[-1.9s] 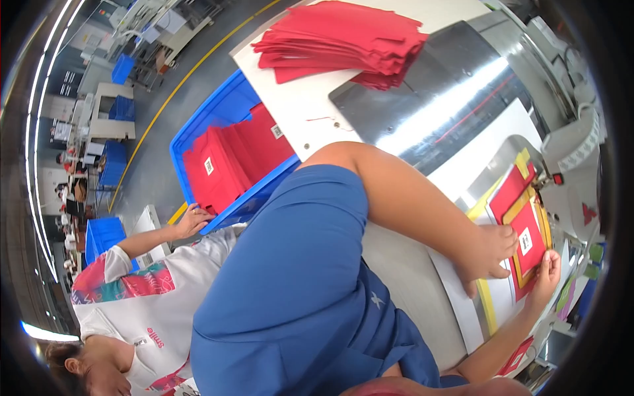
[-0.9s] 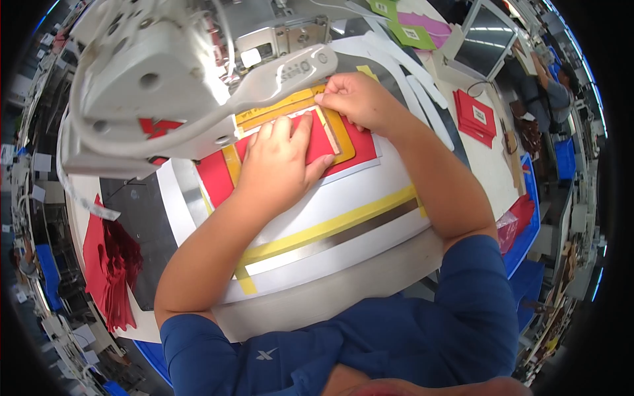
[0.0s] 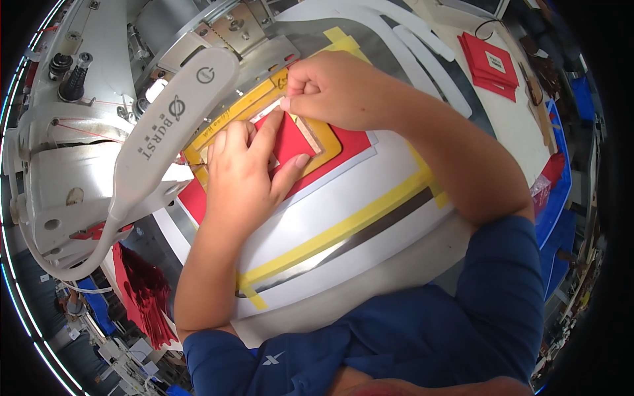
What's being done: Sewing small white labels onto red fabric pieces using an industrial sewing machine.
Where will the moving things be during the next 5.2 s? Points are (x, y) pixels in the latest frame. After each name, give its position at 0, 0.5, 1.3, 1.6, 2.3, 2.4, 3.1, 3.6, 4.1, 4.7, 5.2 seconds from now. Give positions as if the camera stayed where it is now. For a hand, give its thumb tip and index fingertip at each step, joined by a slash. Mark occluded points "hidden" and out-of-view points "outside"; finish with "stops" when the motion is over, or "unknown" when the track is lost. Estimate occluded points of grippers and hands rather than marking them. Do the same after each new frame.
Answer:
red fabric panel with labeled patch: (287, 147) (285, 141) (297, 156) (291, 165) (263, 142) (266, 140) (269, 175) (232, 176) (225, 190) (225, 178) (243, 202)
left hand: (302, 162)/(278, 115) (300, 152)/(278, 109) (310, 199)/(275, 149) (301, 209)/(266, 161) (298, 207)/(265, 160) (297, 208)/(264, 161) (275, 224)/(253, 173) (252, 239)/(225, 190) (239, 241)/(208, 191) (249, 219)/(219, 162) (234, 205)/(225, 166)
right hand: (290, 107)/(306, 108) (291, 104)/(306, 103) (328, 145)/(302, 112) (325, 135)/(305, 107) (322, 135)/(299, 109) (320, 136)/(299, 109) (305, 155)/(277, 128) (276, 176)/(253, 151) (269, 189)/(247, 163) (273, 209)/(247, 178) (284, 185)/(280, 182)

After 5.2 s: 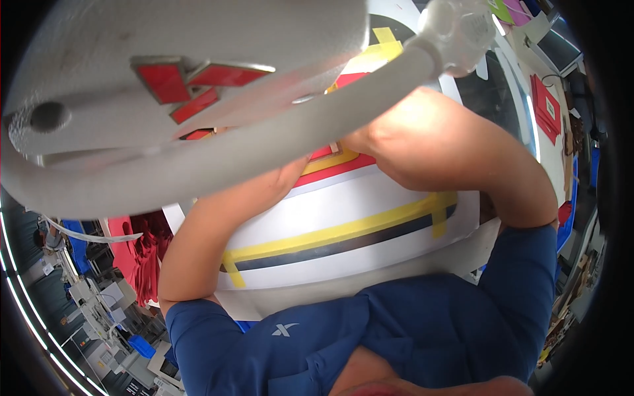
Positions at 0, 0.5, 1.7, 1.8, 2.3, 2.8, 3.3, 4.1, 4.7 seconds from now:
red fabric panel with labeled patch: (319, 153) (302, 137) (292, 130) (291, 129) (299, 122) (305, 126) (273, 112) (358, 63) (220, 126)
left hand: (298, 155)/(302, 109) (294, 156)/(290, 109) (276, 151)/(281, 103) (275, 149)/(279, 103) (286, 106)/(289, 83) (276, 108)/(272, 97) (216, 106)/(203, 96) (279, 80)/(276, 78) (204, 151)/(193, 135)
right hand: (380, 147)/(374, 142) (385, 185)/(381, 171) (375, 190)/(368, 176) (373, 187)/(366, 173) (370, 160)/(363, 140) (385, 170)/(361, 124) (393, 147)/(385, 139) (393, 190)/(393, 160) (383, 205)/(385, 174)

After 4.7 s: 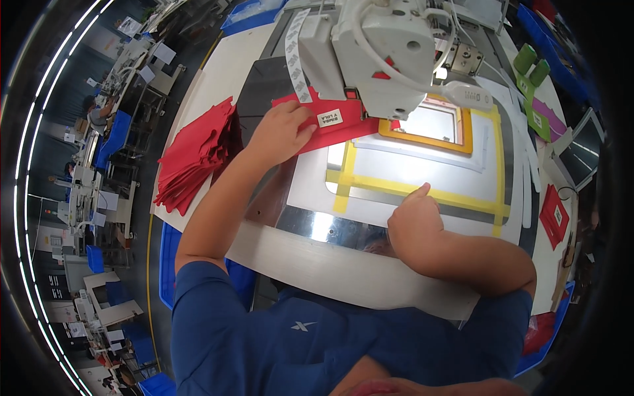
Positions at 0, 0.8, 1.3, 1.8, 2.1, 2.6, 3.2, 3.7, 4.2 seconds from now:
red fabric panel with labeled patch: (327, 120) (176, 171) (173, 289) (204, 280) hidden hidden hidden hidden hidden
left hand: (308, 127)/(306, 114) (153, 180)/(153, 162) (168, 295)/(165, 293) (197, 283)/(188, 289) (177, 207)/(163, 198) (409, 204)/(427, 182) (412, 250)/(435, 224) (416, 233)/(427, 182) (408, 228)/(430, 174)
right hand: (402, 232)/(413, 213) (408, 226)/(422, 204) (421, 220)/(432, 214) (424, 229)/(439, 206) (412, 217)/(419, 214) (524, 193)/(528, 198) (452, 168)/(457, 166) (441, 165)/(445, 161) (469, 149)/(474, 150)

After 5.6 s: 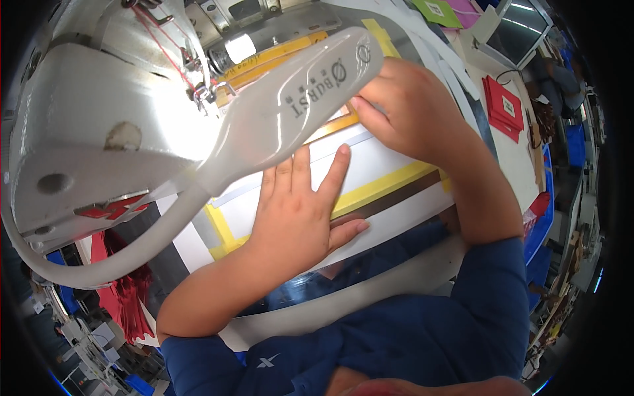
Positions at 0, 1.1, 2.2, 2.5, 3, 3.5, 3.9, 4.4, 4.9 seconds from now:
left hand: (359, 224)/(345, 151) (362, 224)/(348, 149) (364, 231)/(349, 153) (366, 231)/(353, 151) (342, 253)/(329, 179) (105, 289)/(95, 284) (124, 301)/(112, 291) (105, 295)/(102, 293) (118, 298)/(108, 287)
right hand: (364, 103)/(372, 102) (360, 125)/(336, 112) (370, 120)/(346, 109) (368, 125)/(347, 116) (345, 123)/(326, 117) (306, 143)/(292, 132) (365, 136)/(347, 114) (373, 147)/(356, 116) (373, 148)/(357, 109)

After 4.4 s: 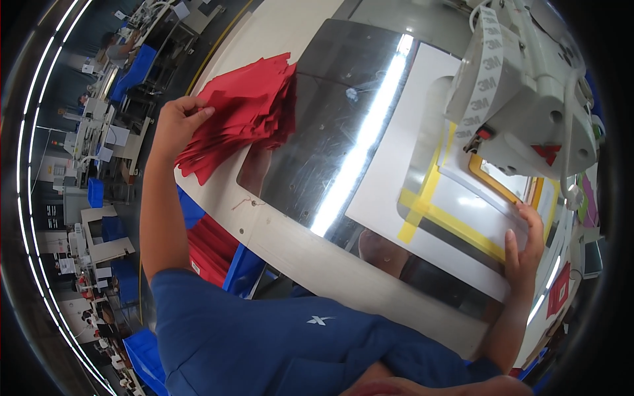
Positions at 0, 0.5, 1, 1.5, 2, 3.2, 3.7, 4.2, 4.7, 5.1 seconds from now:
plain red fabric panel: (241, 84) (242, 89) (240, 87) (311, 27) (399, 135) (495, 186) (500, 186) (502, 188) (502, 188) (498, 184)
left hand: (208, 110)/(207, 105) (221, 124)/(224, 108) (207, 109)/(208, 103) (295, 63)/(299, 57) (390, 227)/(412, 185) (425, 210)/(436, 155) (415, 238)/(441, 186) (414, 243)/(444, 192) (415, 239)/(442, 182) (424, 232)/(446, 169)
right hand: (512, 234)/(521, 210) (511, 235)/(523, 207) (511, 236)/(523, 209) (499, 240)/(515, 213) (433, 238)/(439, 217) (504, 247)/(520, 230) (506, 250)/(520, 237) (506, 255)/(517, 250) (512, 255)/(517, 247) (516, 258)/(522, 254)

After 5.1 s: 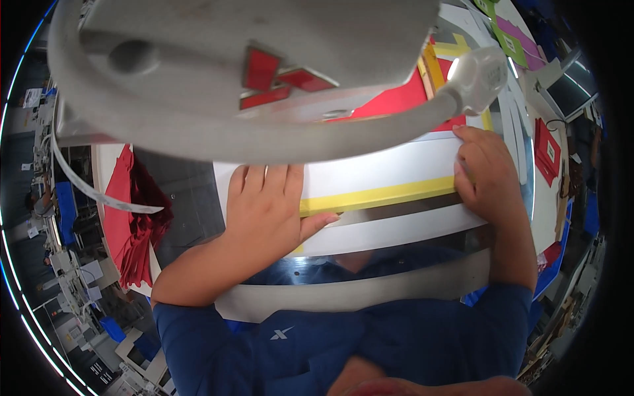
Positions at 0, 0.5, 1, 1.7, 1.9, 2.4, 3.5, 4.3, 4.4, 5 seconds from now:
plain red fabric panel: (381, 105) (378, 105) (370, 96) (382, 106) (379, 104) (384, 97) (369, 108) (334, 120) (333, 113) (336, 136)
small red patch with white label: (549, 150) (549, 150) (549, 150) (549, 150) (549, 150) (549, 150) (515, 120) (428, 102) (423, 102) (332, 99)
left hand: (327, 217)/(297, 146) (323, 215)/(283, 153) (318, 218)/(284, 156) (316, 224)/(297, 160) (315, 224)/(295, 161) (319, 211)/(296, 142) (336, 193)/(318, 133) (321, 189)/(308, 131) (321, 186)/(309, 128) (319, 179)/(310, 119)
right hand: (462, 167)/(466, 159) (460, 165)/(461, 155) (460, 166)/(461, 154) (466, 161)/(471, 157) (458, 162)/(461, 153) (459, 159)/(464, 151) (527, 120)/(525, 109) (362, 88)/(354, 84) (365, 90)/(357, 87) (349, 89)/(342, 81)

